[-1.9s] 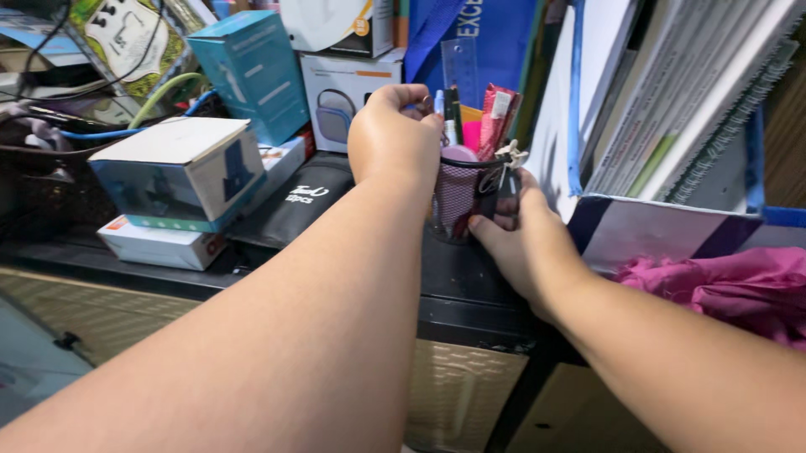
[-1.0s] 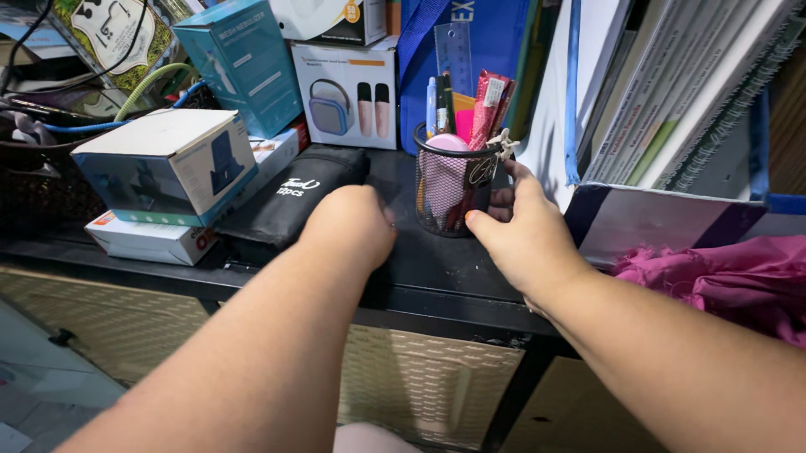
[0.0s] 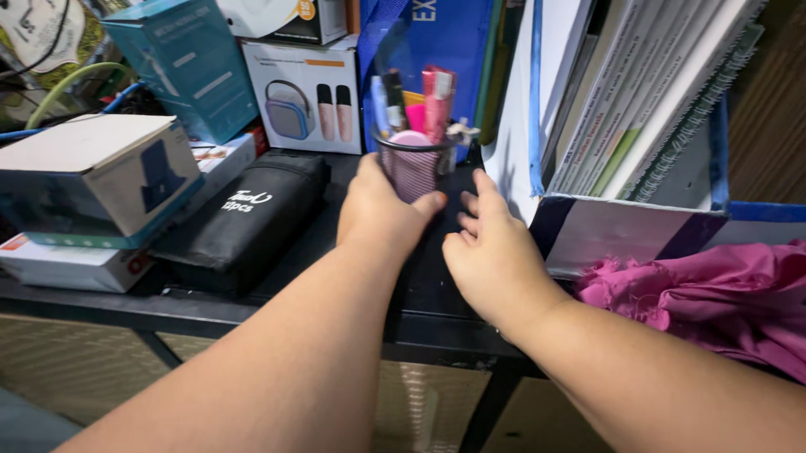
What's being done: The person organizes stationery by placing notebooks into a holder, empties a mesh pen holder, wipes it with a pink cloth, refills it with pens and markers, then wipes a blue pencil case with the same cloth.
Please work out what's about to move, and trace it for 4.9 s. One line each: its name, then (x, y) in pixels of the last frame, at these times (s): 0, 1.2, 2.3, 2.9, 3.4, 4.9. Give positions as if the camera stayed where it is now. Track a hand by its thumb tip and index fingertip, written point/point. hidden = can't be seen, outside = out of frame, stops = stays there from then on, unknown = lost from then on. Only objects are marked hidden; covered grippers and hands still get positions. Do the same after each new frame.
black mesh pen holder with pens: (414, 166) (295, 131) (305, 129) stops
long blue zippered case with strap: (428, 38) (428, 38) outside outside (412, 281) (497, 345)
left hand: (439, 203)/(381, 164) (364, 168)/(331, 138) outside outside (283, 180)/(341, 216) (368, 207)/(407, 303)
right hand: (456, 236)/(481, 173) (449, 229)/(465, 176) (498, 203)/(470, 160) outside (510, 202)/(462, 218) (529, 175)/(483, 187)

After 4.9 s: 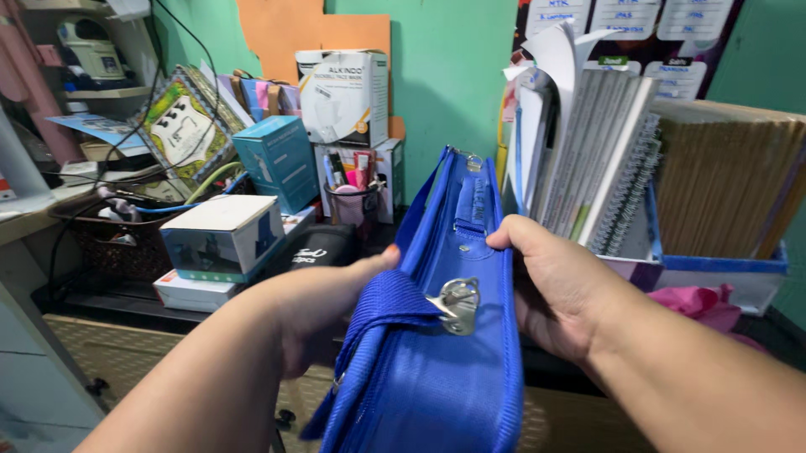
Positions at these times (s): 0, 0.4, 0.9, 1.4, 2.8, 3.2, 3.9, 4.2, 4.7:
long blue zippered case with strap: (447, 296) (442, 305) (434, 307) (449, 355) (401, 275) (422, 308) (363, 355) (359, 332) (369, 312)
pink cloth: (695, 310) (695, 310) (695, 310) (627, 331) (342, 321) (394, 238) (325, 313) (384, 238) (381, 238)
left hand: (399, 254)/(422, 316) (377, 305)/(354, 308) (331, 343)/(306, 341) (593, 263)/(598, 299) (361, 326)/(383, 303) (385, 331)/(408, 344) (309, 360)/(336, 393) (303, 371)/(325, 411) (297, 361)/(318, 401)
right hand: (487, 237)/(464, 244) (485, 298)/(461, 314) (528, 284)/(528, 290) (614, 302)/(680, 282) (412, 331)/(374, 286) (425, 242)/(417, 214) (392, 315)/(362, 279) (419, 244)/(409, 230) (419, 248)/(410, 235)

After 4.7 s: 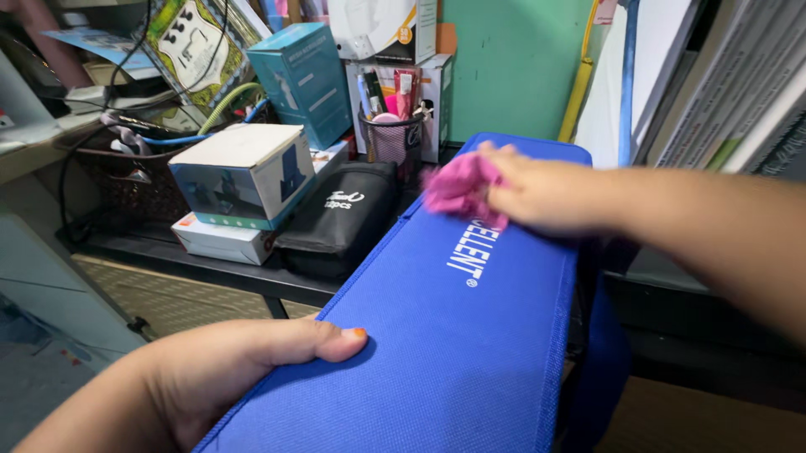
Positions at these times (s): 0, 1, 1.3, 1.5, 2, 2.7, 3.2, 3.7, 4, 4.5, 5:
long blue zippered case with strap: (460, 308) (515, 324) (587, 330) (587, 330) (709, 364) outside outside (774, 352) outside outside outside
pink cloth: (462, 189) (465, 282) (562, 272) (503, 307) (582, 296) outside outside outside outside outside outside
left hand: (344, 344)/(368, 387) (435, 320)/(431, 327) (424, 197)/(412, 176) (594, 264)/(569, 176) (560, 240)/(512, 175) (777, 278)/(712, 242) (801, 264)/(722, 244) (493, 248)/(422, 221) (511, 253)/(501, 249) (652, 270)/(622, 247) (674, 265)/(627, 264)
right hand: (487, 199)/(472, 181) (506, 288)/(465, 231) (629, 243)/(633, 208) (629, 327)/(610, 375) (796, 448)/(672, 401) outside outside outside outside outside outside

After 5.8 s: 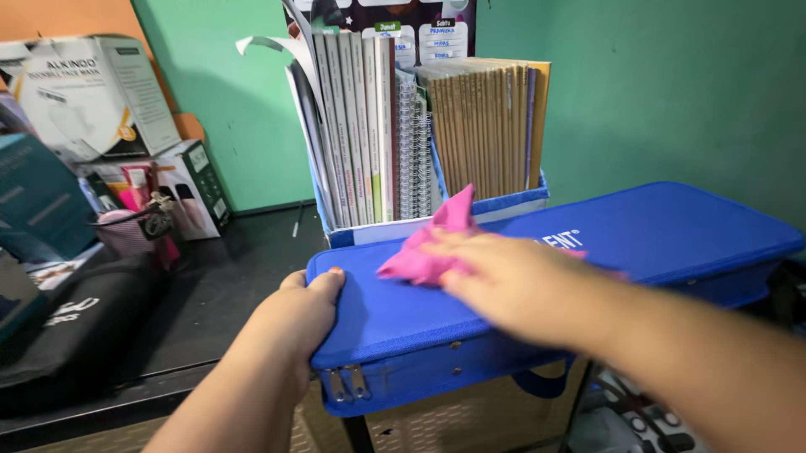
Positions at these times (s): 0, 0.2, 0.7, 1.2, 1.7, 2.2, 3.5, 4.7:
long blue zippered case with strap: (554, 271) (525, 283) (551, 277) (522, 275) (536, 240) (588, 233) (547, 244) (545, 249)
pink cloth: (431, 245) (631, 184) (393, 278) (707, 194) (744, 230) (400, 183) (601, 134) (679, 122)
left hand: (339, 269)/(331, 274) (331, 263)/(328, 269) (340, 270)/(340, 273) (364, 271)/(367, 289) (360, 270)/(335, 180) (366, 298)/(339, 210) (343, 295)/(324, 208) (345, 303)/(325, 217)
right hand: (466, 274)/(445, 245) (631, 209)/(625, 211) (429, 317)/(407, 277) (611, 183)/(615, 187) (597, 176)/(593, 171) (423, 203)/(394, 192) (619, 156)/(622, 166) (668, 137)/(679, 140)

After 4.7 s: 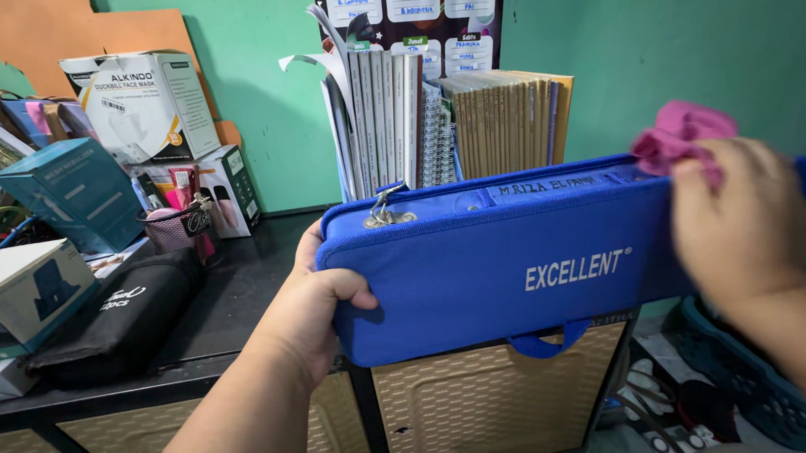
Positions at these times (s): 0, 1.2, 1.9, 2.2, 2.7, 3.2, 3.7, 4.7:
long blue zippered case with strap: (548, 252) (541, 250) (550, 238) (563, 283) (592, 278) (566, 299) (550, 289) (569, 290)
pink cloth: (680, 138) (648, 150) (579, 168) (565, 226) (457, 248) (575, 213) (592, 210) (561, 226)
left hand: (364, 292)/(349, 217) (373, 277)/(359, 215) (378, 282)/(342, 189) (364, 346)/(345, 269) (373, 264)/(362, 249) (379, 269)/(365, 247) (376, 272)/(361, 248) (381, 266)/(361, 248)
right hand: (669, 152)/(681, 155) (627, 226)/(646, 171) (577, 158)/(575, 147) (572, 233)/(575, 215) (454, 282)/(444, 249) (536, 235)/(525, 227) (545, 226)/(535, 215) (568, 255)/(563, 231)

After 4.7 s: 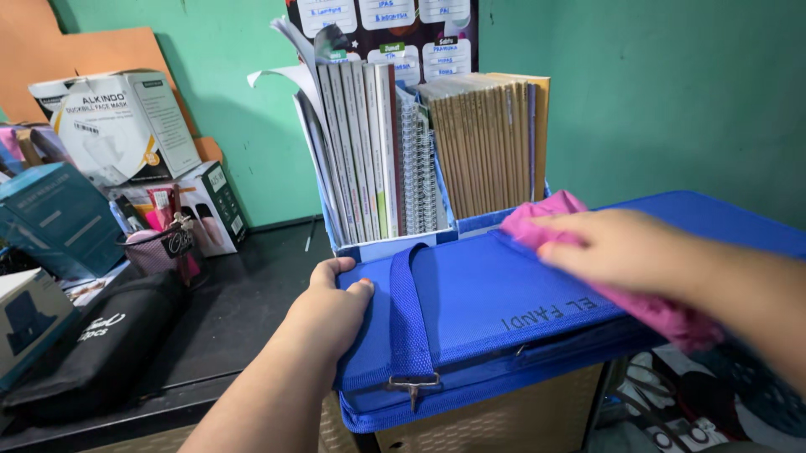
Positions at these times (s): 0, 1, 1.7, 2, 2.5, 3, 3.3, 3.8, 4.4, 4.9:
long blue zippered case with strap: (567, 296) (557, 271) (553, 288) (553, 284) (557, 288) (555, 304) (541, 292) (467, 339) stops
pink cloth: (554, 226) (377, 285) (571, 208) (605, 196) (705, 206) (612, 209) (377, 230) (247, 312) (239, 316) (251, 266)
thin black stick with pale tip: (310, 238) (310, 238) (310, 238) (310, 238) (310, 238) (310, 238) (310, 238) hidden hidden (291, 228)
left hand: (368, 283)/(348, 263) (342, 287)/(345, 258) (347, 278)/(335, 270) (347, 275)/(336, 267) (346, 275)/(337, 267) (347, 281)/(328, 283) (336, 268)/(328, 280) (206, 293)/(180, 283) (206, 311)/(158, 283) (238, 265)/(196, 232)
right hand: (564, 256)/(557, 232) (411, 325)/(383, 294) (586, 239)/(571, 226) (605, 217)/(619, 214) (628, 211)/(617, 195) (590, 190)/(581, 166) (394, 231)/(379, 192) (277, 248)/(268, 219) (330, 261)/(335, 260) (319, 233)/(339, 243)

